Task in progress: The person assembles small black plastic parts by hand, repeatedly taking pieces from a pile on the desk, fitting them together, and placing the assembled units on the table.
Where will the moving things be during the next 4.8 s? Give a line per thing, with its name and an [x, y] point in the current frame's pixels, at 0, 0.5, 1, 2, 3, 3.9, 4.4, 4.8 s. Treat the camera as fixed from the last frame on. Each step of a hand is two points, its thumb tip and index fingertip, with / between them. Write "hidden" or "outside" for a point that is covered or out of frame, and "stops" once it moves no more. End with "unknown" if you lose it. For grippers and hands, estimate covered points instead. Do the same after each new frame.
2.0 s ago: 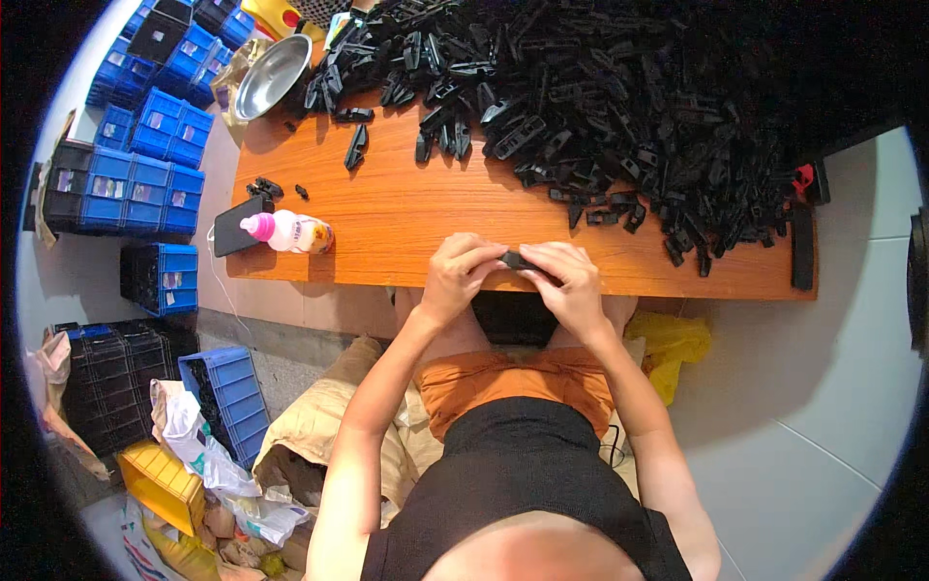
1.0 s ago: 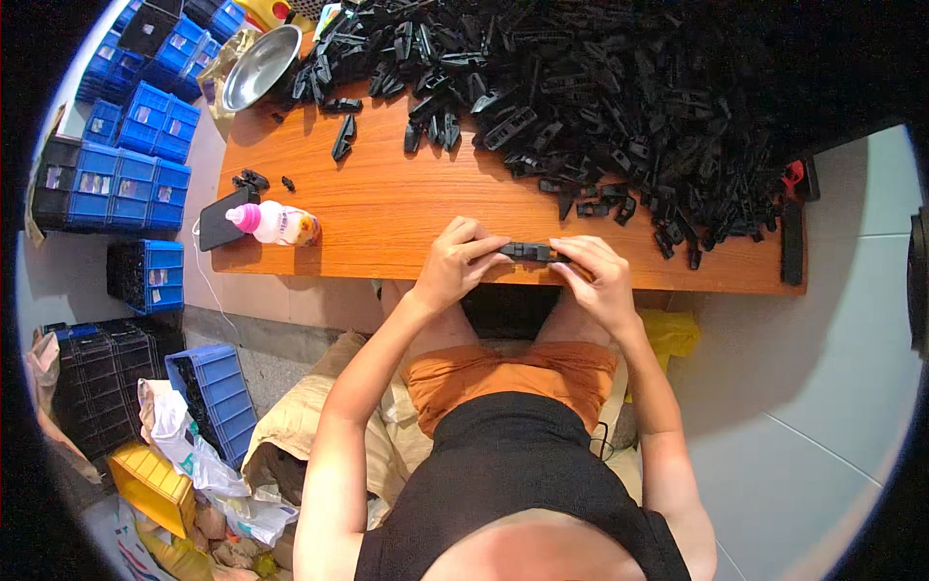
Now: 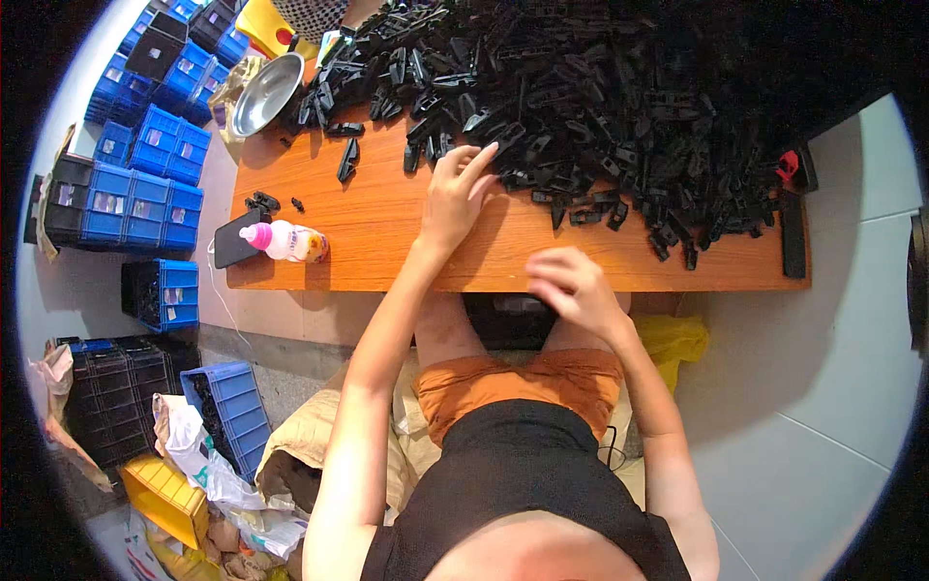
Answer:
long black plastic shell: hidden [476, 220] [476, 238] [484, 247] [490, 308] hidden hidden hidden
small black plastic insert: [557, 215] [554, 214] [545, 235] [502, 247] hidden hidden hidden hidden
long black plastic shell: [411, 155] [411, 155] [411, 155] [411, 155] [414, 157] [400, 175] [492, 247] [491, 248]
small black plastic insert: hidden hidden hidden hidden hidden [553, 230] [513, 250] [511, 253]
left hand: [491, 179]/[492, 157] [450, 230]/[459, 231] [464, 224]/[462, 201] [472, 256]/[469, 237] [432, 178]/[420, 157] [403, 187]/[392, 174] [479, 257]/[478, 236] [479, 259]/[478, 240]
right hand: [537, 284]/[533, 267] [555, 226]/[551, 207] [552, 246]/[553, 223] [520, 257]/[512, 234] [520, 304]/[509, 285] [560, 242]/[559, 224] [526, 260]/[526, 244] [527, 263]/[524, 242]

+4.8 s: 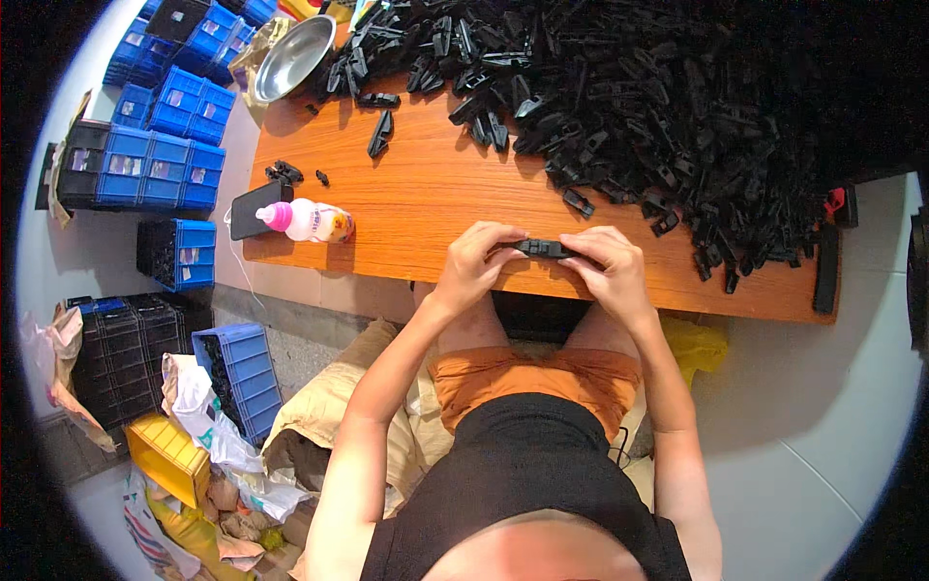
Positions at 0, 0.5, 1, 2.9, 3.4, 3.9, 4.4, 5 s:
long black plastic shell: [534, 247] [545, 319] hidden hidden hidden hidden hidden hidden
long black plastic shell: [380, 134] [380, 134] [457, 210] [514, 273] hidden hidden hidden hidden
small black plastic insert: [578, 203] [578, 203] [564, 205] [530, 271] hidden hidden hidden hidden
small black plastic insert: hidden hidden hidden hidden [564, 173] [592, 235] [566, 236] [573, 223]
left hand: [517, 252]/[518, 233] [423, 156]/[408, 142] [459, 195]/[441, 178] [510, 242]/[507, 208] [518, 124]/[512, 116] [532, 135]/[520, 117] [532, 150]/[521, 126] [529, 157]/[518, 134]
right hand: [567, 263]/[567, 241] [566, 312]/[559, 289] [561, 214]/[571, 192] [542, 276]/[530, 260] [574, 186]/[571, 154] [583, 238]/[584, 218] [570, 253]/[568, 224] [584, 237]/[581, 210]

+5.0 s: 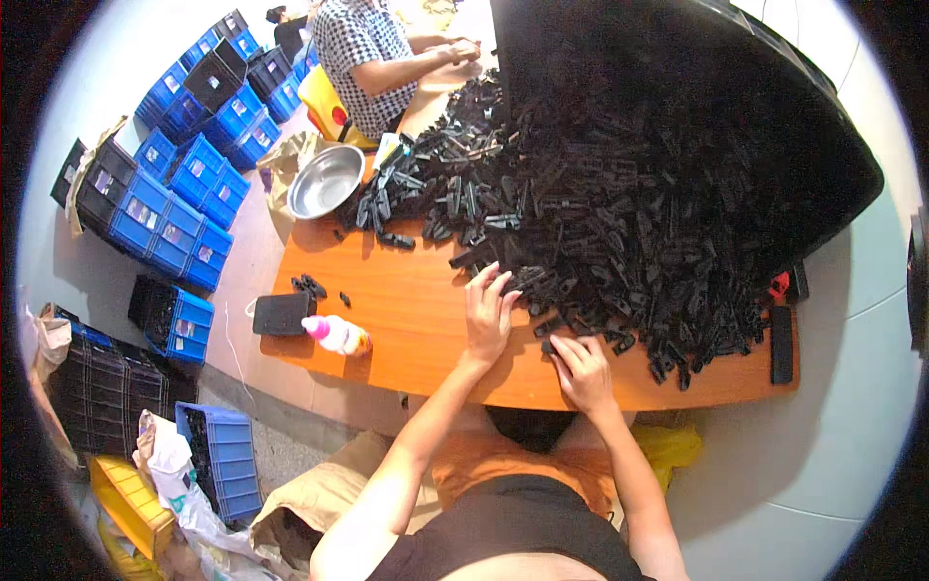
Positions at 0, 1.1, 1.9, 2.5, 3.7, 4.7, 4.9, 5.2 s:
small black plastic insert: [549, 347] [548, 375] hidden hidden hidden hidden hidden hidden
long black plastic shell: hidden hidden [473, 254] [512, 338] [553, 355] hidden hidden hidden
small black plastic insert: hidden hidden [556, 342] [559, 330] [570, 357] hidden hidden hidden
long black plastic shell: hidden hidden hidden hidden hidden hidden [534, 292] [542, 317]
left hand: [514, 295]/[506, 276] [526, 381]/[529, 358] [463, 263]/[456, 254] [504, 348]/[504, 318] [535, 359]/[542, 344] [534, 302]/[527, 288] [539, 300]/[530, 285] [552, 328]/[547, 311]
right hand: [558, 357]/[555, 336] [552, 381]/[550, 365] [560, 349]/[565, 334] [557, 339]/[558, 323] [579, 366]/[579, 346] [553, 368]/[558, 347] [546, 343]/[551, 324] [577, 340]/[581, 327]

